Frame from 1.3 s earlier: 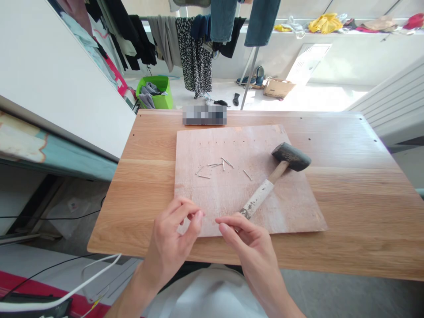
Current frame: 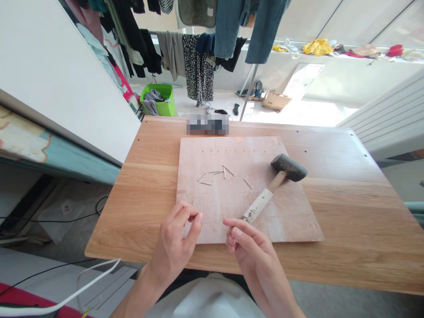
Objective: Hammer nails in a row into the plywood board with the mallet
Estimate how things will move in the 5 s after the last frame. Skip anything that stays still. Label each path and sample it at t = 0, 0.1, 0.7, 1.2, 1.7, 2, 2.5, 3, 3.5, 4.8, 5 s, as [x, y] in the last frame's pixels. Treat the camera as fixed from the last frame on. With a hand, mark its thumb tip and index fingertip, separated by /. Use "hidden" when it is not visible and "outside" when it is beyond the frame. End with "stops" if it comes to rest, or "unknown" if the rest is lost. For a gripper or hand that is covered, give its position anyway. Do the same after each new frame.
plywood board: [241, 187] [241, 187] [241, 187] [226, 187] [177, 185] [171, 187] [177, 185] [187, 188] [228, 207] stops
left hand: [197, 215]/[199, 226] [198, 216]/[200, 226] [186, 221]/[194, 217] [180, 219]/[191, 210] [122, 208]/[124, 205] [102, 210]/[105, 204] [128, 207]/[125, 197] [139, 211]/[134, 201] [159, 234]/[163, 231] [191, 198]/[195, 203] [194, 192]/[199, 195]
right hand: [235, 228]/[224, 223] [233, 229]/[228, 226] [307, 214]/[305, 223] [283, 219]/[294, 203] [239, 221]/[243, 203] [231, 218]/[228, 224] [223, 214]/[223, 195] [241, 205]/[243, 191] [295, 224]/[302, 210] [277, 217]/[272, 211] [278, 217]/[273, 211]

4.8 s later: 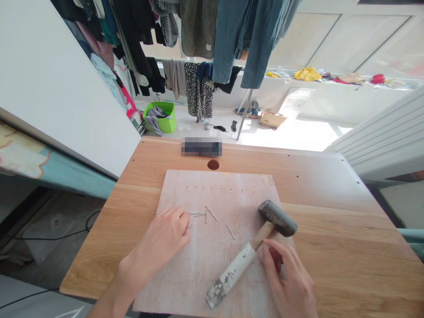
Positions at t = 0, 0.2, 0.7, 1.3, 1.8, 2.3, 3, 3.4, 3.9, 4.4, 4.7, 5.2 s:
rubber mallet with white handle: [255, 242] [255, 242] [255, 242] [255, 242] [255, 242] [258, 245] [269, 250] [270, 250] [265, 252] [267, 254] stops
steel nail: [125, 202] [125, 202] [125, 202] [125, 202] [191, 226] [221, 248] [230, 243] [233, 240] [233, 240] [229, 240] [228, 244] [228, 247]
steel nail: [211, 214] [211, 214] [213, 223] [232, 229] [238, 237] stops
left hand: [180, 226]/[184, 232] [183, 220]/[188, 223] [212, 244]/[219, 224] [232, 266]/[236, 231] [186, 236]/[197, 228] [209, 258]/[224, 246] [229, 251]/[238, 229] [231, 245]/[239, 231] [230, 239]/[234, 242] [230, 240]/[232, 241] [228, 240]/[231, 242] [225, 244]/[229, 245]
right hand: [267, 252]/[263, 245] [268, 253]/[264, 244] [269, 255]/[267, 245] [271, 258]/[269, 247] [258, 254]/[255, 237] [252, 245]/[250, 240] [264, 253]/[258, 247] [261, 253]/[256, 249] [261, 249]/[255, 248] [265, 248]/[258, 244] stops

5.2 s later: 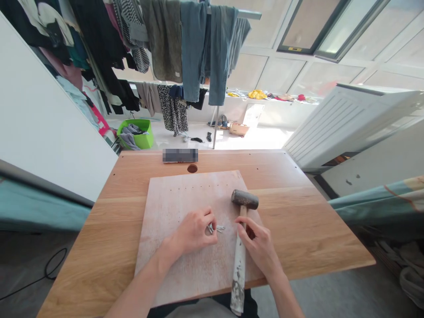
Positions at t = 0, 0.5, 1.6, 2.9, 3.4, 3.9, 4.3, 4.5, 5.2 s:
rubber mallet with white handle: [241, 232] [241, 231] [247, 228] [252, 221] [244, 202] stops
steel nail: [210, 229] [209, 227] [206, 220] [226, 182] stops
left hand: [210, 232]/[213, 231] [211, 231]/[212, 230] [209, 219]/[213, 219] [227, 185]/[231, 184] stops
right hand: [239, 225]/[235, 225] [238, 224]/[234, 224] [243, 215]/[249, 214] [244, 205]/[246, 209] [244, 185]/[241, 185] [243, 187]/[241, 189] [242, 188]/[238, 189] [242, 189]/[237, 189] [243, 187]/[242, 188]

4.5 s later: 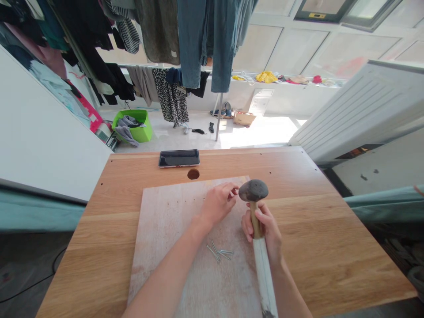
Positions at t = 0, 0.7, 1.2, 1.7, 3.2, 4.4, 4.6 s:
rubber mallet with white handle: [258, 233] [260, 230] [270, 223] [267, 227] [257, 234] [263, 247] [263, 247]
left hand: [233, 197]/[241, 192] [233, 197]/[240, 192] [233, 198]/[239, 192] [234, 197]/[240, 191] [233, 197]/[240, 189] [234, 201]/[234, 194] [228, 231]/[226, 228]
right hand: [256, 209]/[250, 208] [258, 206]/[256, 206] [261, 212]/[267, 203] [260, 220]/[263, 211] [245, 224]/[247, 208] [255, 234]/[255, 219] [255, 234]/[256, 218]

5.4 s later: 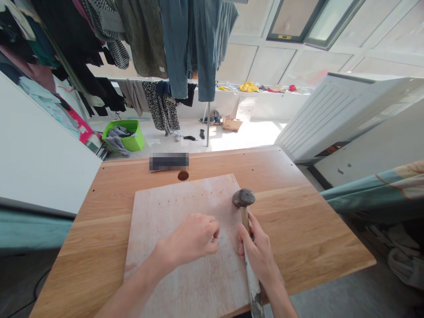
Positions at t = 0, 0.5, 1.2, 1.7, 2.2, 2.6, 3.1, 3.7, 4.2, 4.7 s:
rubber mallet with white handle: [247, 237] [247, 236] [247, 235] [247, 235] [242, 226] [234, 223] [229, 226] [227, 227] [233, 225] [236, 223]
steel nail: [214, 241] [214, 240] [204, 187] [208, 192] [209, 192] [209, 190] [209, 191] stops
left hand: [211, 239]/[213, 243] [214, 243]/[217, 248] [211, 190]/[212, 182] [212, 191]/[215, 192] [211, 193]/[214, 193] [210, 194]/[214, 187] [208, 195]/[214, 187] [208, 195]/[214, 188] [212, 194]/[215, 185] [222, 250]/[227, 247]
right hand: [239, 222]/[240, 211] [240, 223]/[240, 211] [239, 223]/[240, 211] [239, 224]/[242, 211] [242, 213]/[236, 201] [231, 210]/[225, 198] [226, 213]/[222, 201] [225, 213]/[220, 201] [231, 212]/[226, 198] [235, 210]/[227, 199]

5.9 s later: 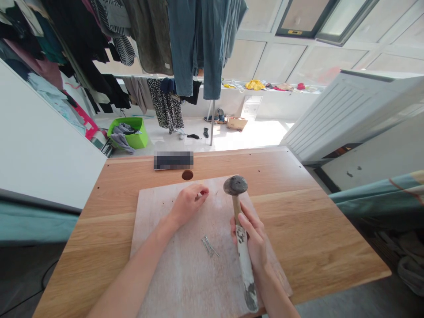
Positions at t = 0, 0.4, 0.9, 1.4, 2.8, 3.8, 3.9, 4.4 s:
rubber mallet with white handle: [240, 227] [236, 228] [225, 228] [223, 230] [222, 230] [236, 225] stops
steel nail: [209, 244] [209, 244] [209, 244] [209, 244] [209, 244] [214, 248] [213, 248] [202, 216]
left hand: [205, 194]/[207, 196] [205, 195]/[208, 194] [203, 196]/[210, 189] [201, 196]/[209, 189] [202, 197]/[209, 189] [208, 251]/[210, 253] [208, 251]/[209, 254] [198, 225]/[203, 226]
right hand: [239, 213]/[233, 202] [233, 216]/[227, 200] [221, 215]/[218, 200] [220, 218]/[216, 201] [219, 218]/[213, 203] [234, 211]/[228, 197] stops

